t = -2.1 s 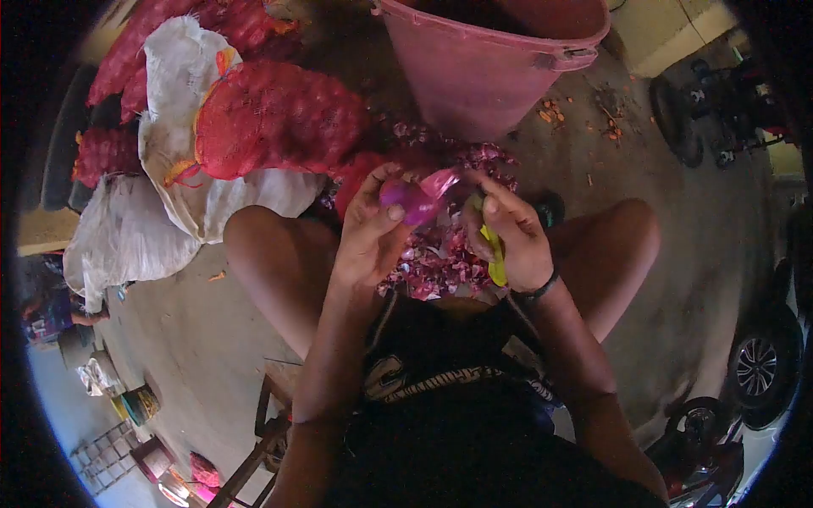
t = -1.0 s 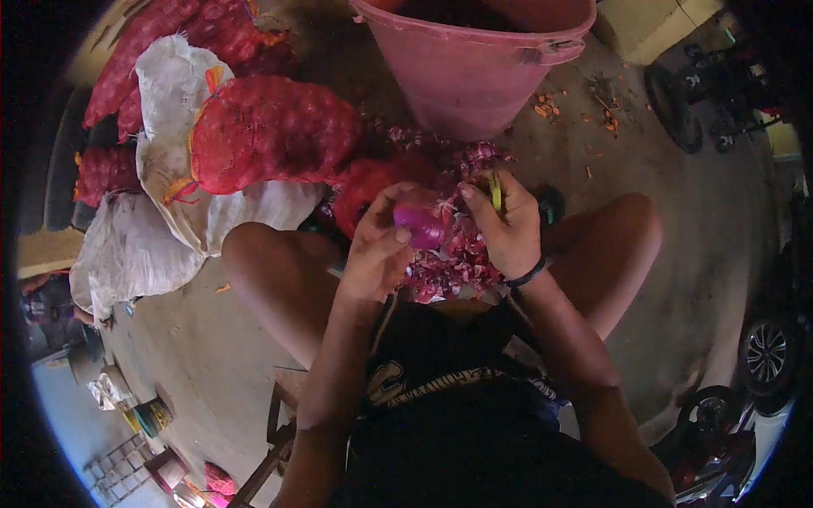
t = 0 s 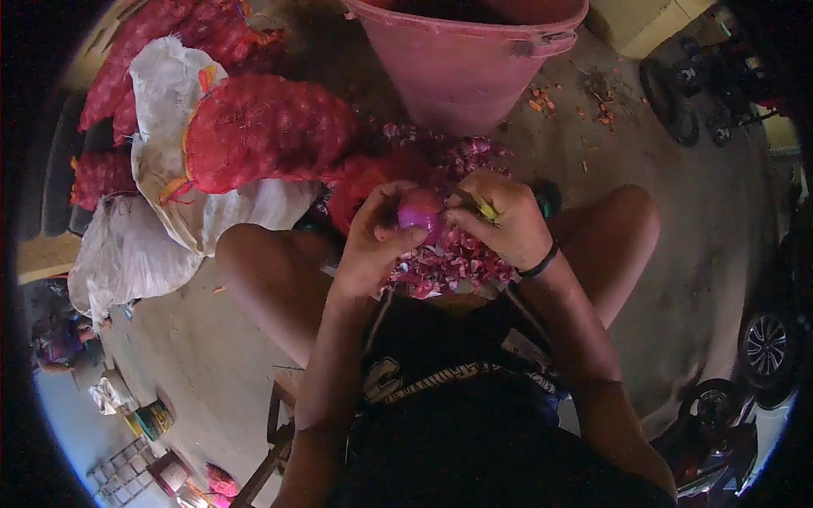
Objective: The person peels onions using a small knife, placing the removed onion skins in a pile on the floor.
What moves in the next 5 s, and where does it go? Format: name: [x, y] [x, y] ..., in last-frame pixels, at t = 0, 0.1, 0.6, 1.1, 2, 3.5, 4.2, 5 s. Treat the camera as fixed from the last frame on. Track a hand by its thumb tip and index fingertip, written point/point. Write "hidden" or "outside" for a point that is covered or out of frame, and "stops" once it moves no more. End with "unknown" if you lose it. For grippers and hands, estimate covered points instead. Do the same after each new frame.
glossy purple onion: [420, 213] [423, 214] [446, 228] [395, 191] [391, 183] [390, 179] [394, 192] [409, 202]
small knife with yellow-green handle: [481, 207] [482, 202] [494, 179] [537, 171] [454, 221] [461, 215] [456, 224] [501, 214]
left hand: [425, 235]/[413, 186] [427, 235]/[416, 187] [447, 252]/[440, 191] [387, 214]/[375, 161] [398, 203]/[367, 156] [377, 198]/[359, 153] [396, 204]/[373, 164] [400, 214]/[385, 171]
right hand: [451, 218]/[462, 200] [453, 211]/[462, 201] [477, 177]/[487, 168] [509, 166]/[517, 159] [447, 225]/[436, 172] [449, 217]/[447, 167] [438, 219]/[436, 165] [485, 197]/[488, 148]

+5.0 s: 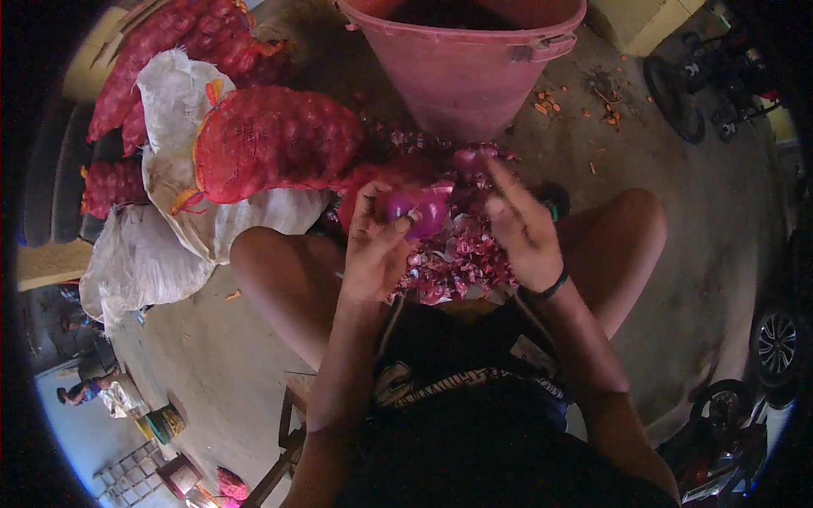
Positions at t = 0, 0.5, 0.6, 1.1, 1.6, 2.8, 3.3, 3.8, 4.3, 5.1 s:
glossy purple onion: [414, 212] [406, 215] [405, 216] [407, 217] [411, 220] [397, 206] [417, 215] [405, 168] hidden hidden
small knife with yellow-green handle: [504, 222] [458, 235] [462, 234] [469, 241] [492, 251] [476, 230] [465, 236] [468, 234] [434, 229] [441, 203]
left hand: [405, 224]/[390, 182] [404, 230]/[388, 187] [403, 232]/[390, 187] [397, 233]/[391, 183] [393, 242]/[393, 186] [399, 228]/[379, 180] [431, 242]/[404, 187] [401, 183]/[393, 149] [381, 234]/[377, 228] [413, 188]/[408, 175]
right hand: [488, 206]/[490, 156] [454, 249]/[439, 203] [455, 241]/[440, 196] [456, 248]/[440, 202] [481, 215]/[463, 186] [467, 234]/[464, 199] [451, 242]/[440, 199] [471, 245]/[460, 220] [447, 238]/[442, 221] [451, 216]/[443, 197]

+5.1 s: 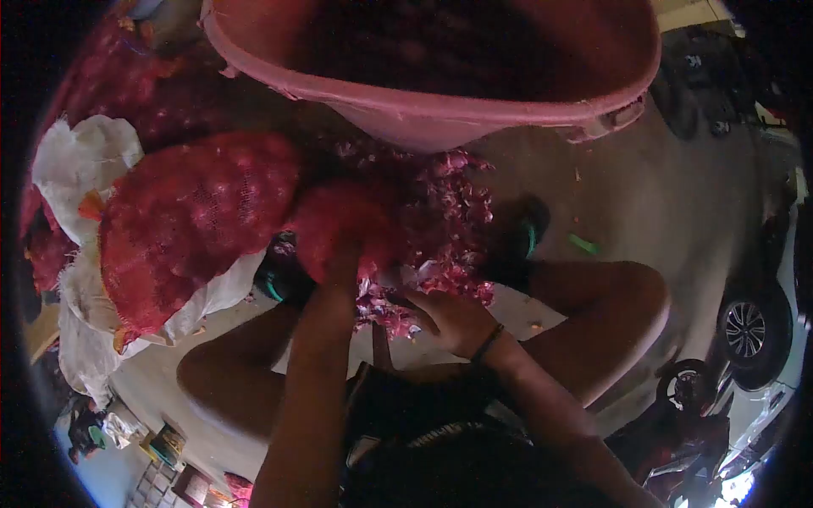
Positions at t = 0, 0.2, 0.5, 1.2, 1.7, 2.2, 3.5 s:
small knife with yellow-green handle: [406, 301] [414, 302] [407, 315] [417, 455] [423, 452] [436, 438] [443, 454]
red onion with papery skin: hidden hidden hidden [372, 425] [377, 434] [386, 452] [379, 421]
left hand: [368, 221]/[360, 202] [362, 222]/[355, 201] [321, 281]/[309, 254] [388, 445]/[353, 405] [388, 456]/[365, 408] [369, 471]/[374, 418] [379, 435]/[360, 392]
right hand: [420, 320]/[408, 291] [426, 320]/[416, 291] [423, 337]/[410, 308] [411, 460]/[402, 434] [419, 457]/[405, 434] [426, 445]/[413, 422] [437, 448]/[405, 417]

